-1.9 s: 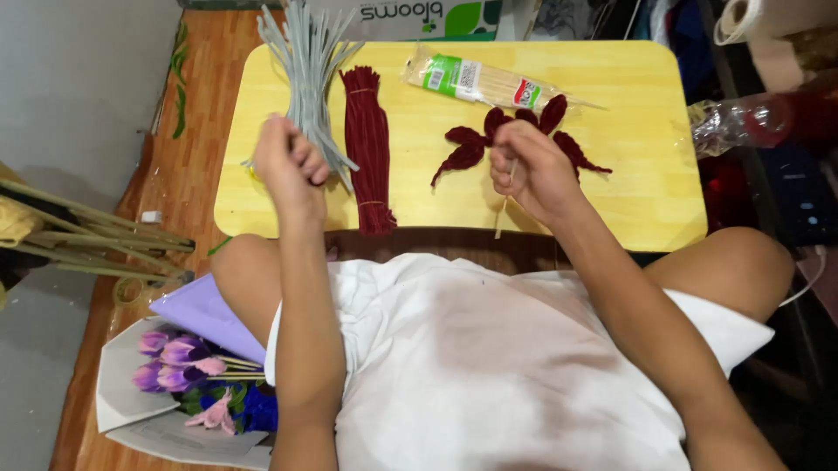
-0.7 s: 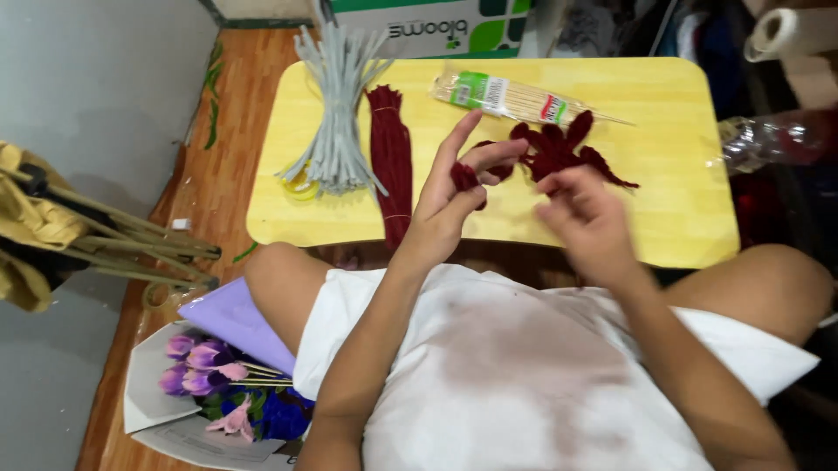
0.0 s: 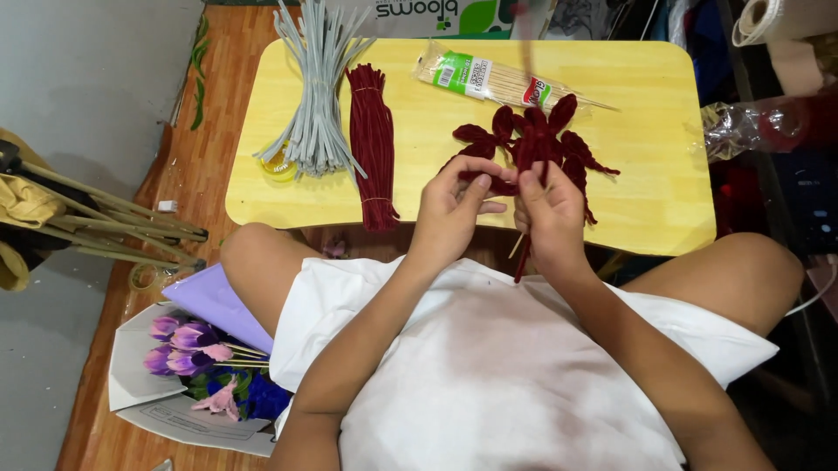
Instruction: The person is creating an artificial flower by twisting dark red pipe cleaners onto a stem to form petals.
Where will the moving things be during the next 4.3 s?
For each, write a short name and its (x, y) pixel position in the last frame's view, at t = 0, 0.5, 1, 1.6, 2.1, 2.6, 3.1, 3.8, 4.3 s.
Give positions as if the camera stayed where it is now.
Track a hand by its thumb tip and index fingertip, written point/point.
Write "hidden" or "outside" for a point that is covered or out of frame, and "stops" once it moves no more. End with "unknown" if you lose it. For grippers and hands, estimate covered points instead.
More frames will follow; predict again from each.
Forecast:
wooden skewer: (522, 237) hidden hidden hidden (542, 225) (511, 225) (534, 223) (563, 221) (598, 188)
long dark red pipe cleaner: (529, 157) (504, 172) (498, 180) (494, 190) (488, 179) (448, 178) (455, 164) (483, 185) (492, 217)
bunch of short dark red pipe cleaner pieces: (495, 186) (466, 186) (499, 212) (480, 209) (465, 201) (451, 194) (438, 188) hidden hidden
left hand: (485, 175)/(499, 166) (480, 175)/(489, 168) (497, 199)/(511, 177) (503, 205)/(508, 201) (467, 173)/(480, 178) (435, 155)/(454, 169) (432, 152)/(454, 158) (473, 190)/(477, 183) (481, 209)/(487, 212)
right hand: (526, 170)/(514, 182) (518, 182)/(500, 206) (512, 179)/(501, 161) (507, 192)/(495, 171) (536, 186)/(528, 171) (497, 238)/(478, 223) (510, 211)/(519, 192) (561, 160)/(543, 156) (555, 160)/(552, 160)

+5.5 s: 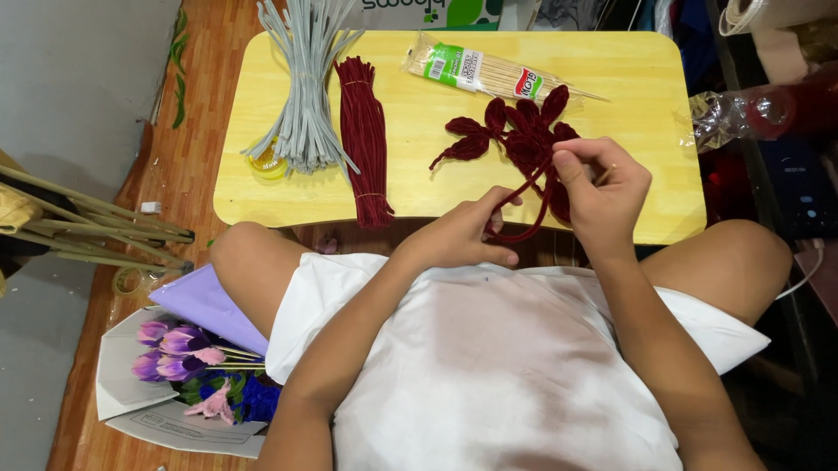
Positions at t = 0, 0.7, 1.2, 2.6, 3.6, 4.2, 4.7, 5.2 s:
wooden skewer: (604, 175) (582, 209) (639, 182) (647, 174) (506, 238) (530, 222) (517, 219) (504, 216)
long dark red pipe cleaner: (498, 235) (487, 199) (582, 172) (571, 165) hidden (503, 216) (499, 194) (488, 202)
left hand: (515, 262)/(516, 207) (479, 197)/(499, 192) (514, 218)/(496, 225) (504, 195)/(509, 203) (486, 223)/(482, 245) (493, 163)/(495, 159) (492, 192)/(496, 189) (486, 207)/(494, 203)
right hand: (559, 150)/(557, 145) (543, 172)/(545, 171) (668, 122)/(664, 129) (649, 130)/(645, 132) (495, 226)/(494, 218) (507, 172)/(518, 193) (505, 189)/(508, 210) (501, 198)/(496, 204)

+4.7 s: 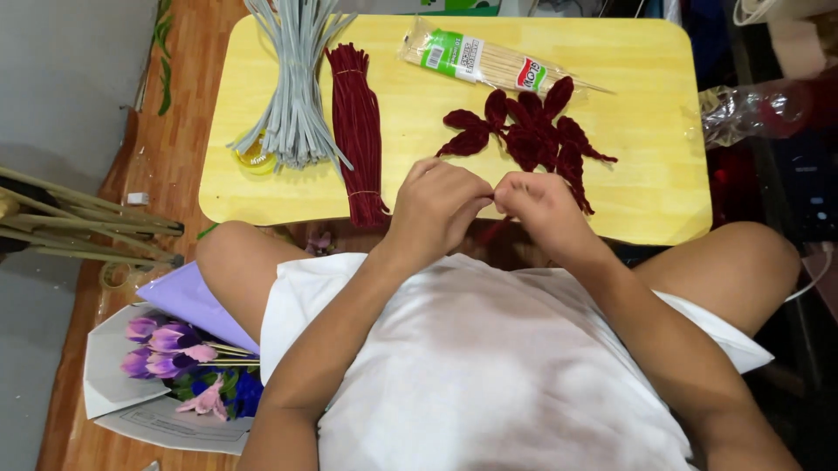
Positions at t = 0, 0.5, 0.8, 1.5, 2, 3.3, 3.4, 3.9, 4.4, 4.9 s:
wooden skewer: (512, 222) (499, 219) (501, 221) (505, 227) (509, 231) (523, 210) (524, 208) (533, 165) (504, 165) (519, 185)
long dark red pipe cleaner: (494, 196) (483, 204) (489, 195) (478, 197) (488, 217) (393, 141) (344, 126) (421, 145) (417, 150) (426, 153)
bunch of short dark red pipe cleaner pieces: hidden hidden hidden hidden hidden (400, 168) (375, 161) (446, 176) (422, 178) (422, 176)
left hand: (487, 195)/(491, 191) (480, 210)/(488, 205) (485, 205)/(487, 196) (459, 191)/(468, 188) (465, 240)/(461, 239) (386, 136)/(387, 137) (351, 126)/(351, 129) (424, 145)/(429, 151) (403, 146)/(407, 150) (404, 146)/(408, 150)
right hand: (500, 190)/(503, 213) (496, 200)/(491, 206) (491, 197)/(486, 213) (491, 199)/(478, 202) (505, 208)/(492, 213) (482, 203)/(482, 212) (507, 186)/(497, 176) (522, 168)/(502, 165) (518, 166)/(497, 176) (533, 171)/(502, 185)

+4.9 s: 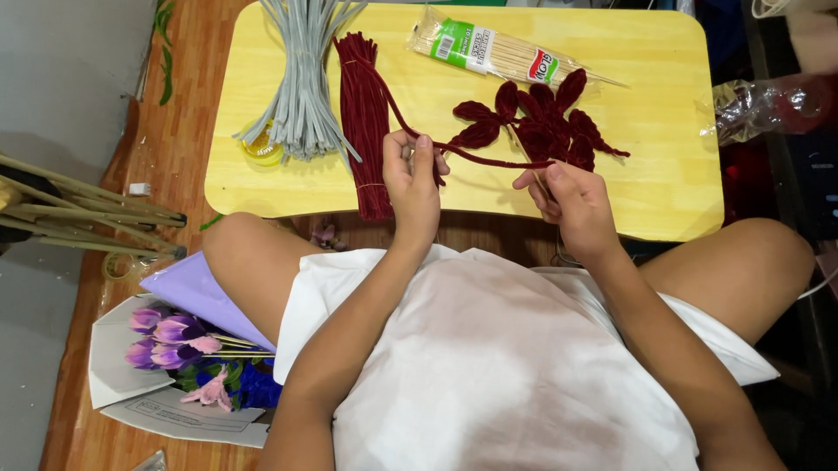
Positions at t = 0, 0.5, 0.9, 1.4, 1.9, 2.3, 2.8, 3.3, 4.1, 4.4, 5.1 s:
wooden skewer: (538, 181) (546, 151) (539, 161) (531, 172) (574, 158) (565, 168) (554, 180) (543, 192) (510, 227) (512, 191) (516, 216)
long dark red pipe cleaner: (443, 147) (444, 146) (471, 153) (490, 157) (483, 147) (486, 150) (507, 166) (491, 153) (483, 172) (470, 158) (459, 180)
bunch of short dark red pipe cleaner pieces: (437, 170) (440, 173) (440, 161) (455, 189) (448, 177) (452, 179) (468, 196) (456, 185) (481, 235) (478, 215) (458, 212)
left hand: (420, 139)/(424, 143) (426, 139)/(428, 144) (475, 155)/(470, 147) (502, 175)/(500, 170) (486, 169)/(487, 166) (488, 171)/(487, 170) (504, 185)/(502, 182) (492, 179)/(496, 173) (496, 205)/(511, 207) (487, 176)/(500, 178) (497, 199)/(503, 192)
right hand: (553, 167)/(519, 181) (560, 160)/(543, 164) (510, 234)/(498, 234) (545, 177)/(536, 172) (598, 165)/(584, 177) (532, 232)/(528, 235) (545, 169)/(537, 181) (566, 201)/(563, 218) (527, 236)/(522, 240) (533, 198)/(526, 192) (527, 230)/(523, 236)

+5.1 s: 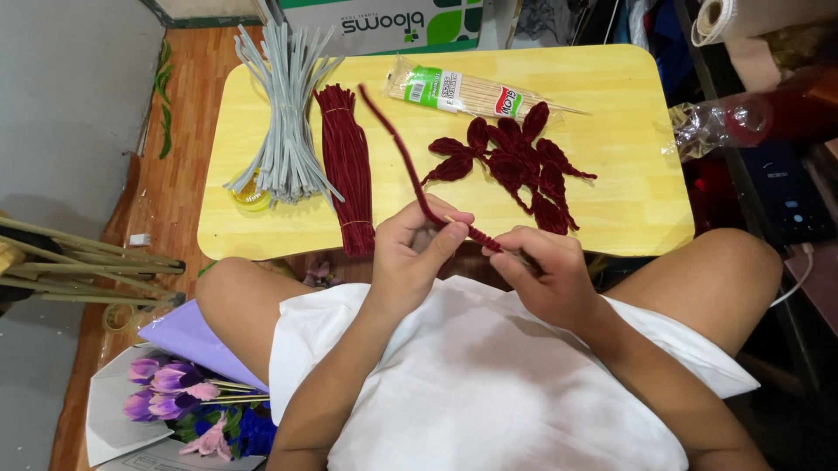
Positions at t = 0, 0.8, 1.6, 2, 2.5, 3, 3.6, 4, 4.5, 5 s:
wooden skewer: (482, 238) (480, 224) (467, 200) (479, 190) (499, 220) (454, 267) (535, 173) (546, 168) (500, 237) (486, 212)
long dark red pipe cleaner: (427, 209) (422, 200) (456, 190) (468, 201) (494, 199) (458, 239) (520, 216) (502, 204) (498, 212) (491, 228)
bunch of short dark red pipe cleaner pieces: (427, 238) (446, 254) (469, 238) (485, 232) (483, 249) (481, 267) (518, 224) (517, 147) (503, 225) (470, 254)
left hand: (461, 224)/(467, 217) (456, 212)/(463, 203) (493, 212)/(502, 207) (484, 209)/(473, 204) (488, 219)/(486, 217) (441, 198)/(447, 197) (486, 243)/(480, 248) (460, 222)/(452, 231) (455, 214)/(463, 182) (480, 238)/(481, 224)
right hand: (494, 250)/(492, 256) (499, 231)/(496, 224) (507, 219)/(499, 235) (504, 207)/(488, 213) (479, 225)/(479, 220) (470, 266)/(472, 260) (546, 192)/(540, 189) (564, 180)/(544, 197) (527, 224)/(515, 237) (498, 229)/(499, 223)

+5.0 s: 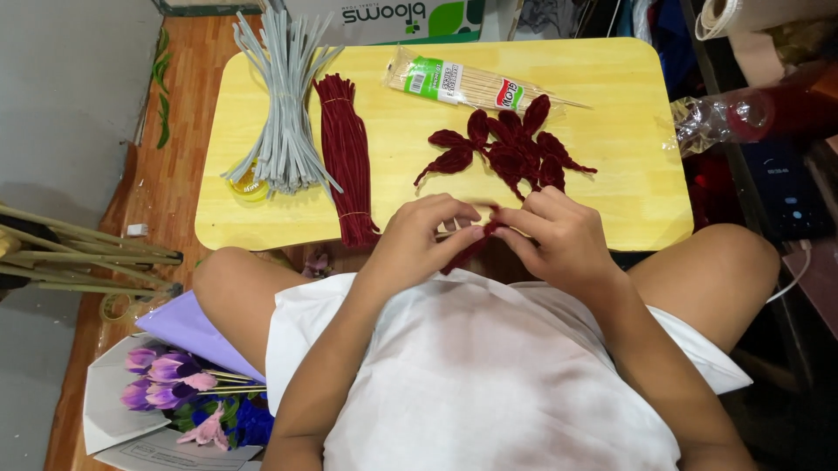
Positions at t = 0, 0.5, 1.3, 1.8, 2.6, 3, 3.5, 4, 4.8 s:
wooden skewer: (486, 207) (489, 203) (494, 198) (486, 197) (472, 196) (472, 199) (471, 210) (469, 222) (491, 225)
long dark red pipe cleaner: (491, 222) (500, 203) (485, 195) (520, 255) (507, 220) (481, 188) (486, 189) (466, 214) (471, 233)
bunch of short dark red pipe cleaner pieces: (469, 249) (479, 250) (495, 252) (482, 245) (463, 233) (478, 236) (485, 233) (472, 251) (479, 243)
left hand: (479, 232)/(480, 218) (481, 218)/(485, 209) (496, 213)/(501, 206) (481, 257)/(480, 257) (491, 215)/(474, 182) (492, 211)/(480, 180) (489, 212)/(476, 164) (473, 211)/(473, 204) (479, 229)/(488, 226)
right hand: (498, 224)/(499, 218) (501, 216)/(507, 211) (513, 204)/(513, 208) (497, 260)/(502, 252) (488, 212)/(486, 195) (493, 210)/(480, 205) (493, 214)/(490, 209) (488, 235)/(485, 223) (501, 233)/(496, 226)

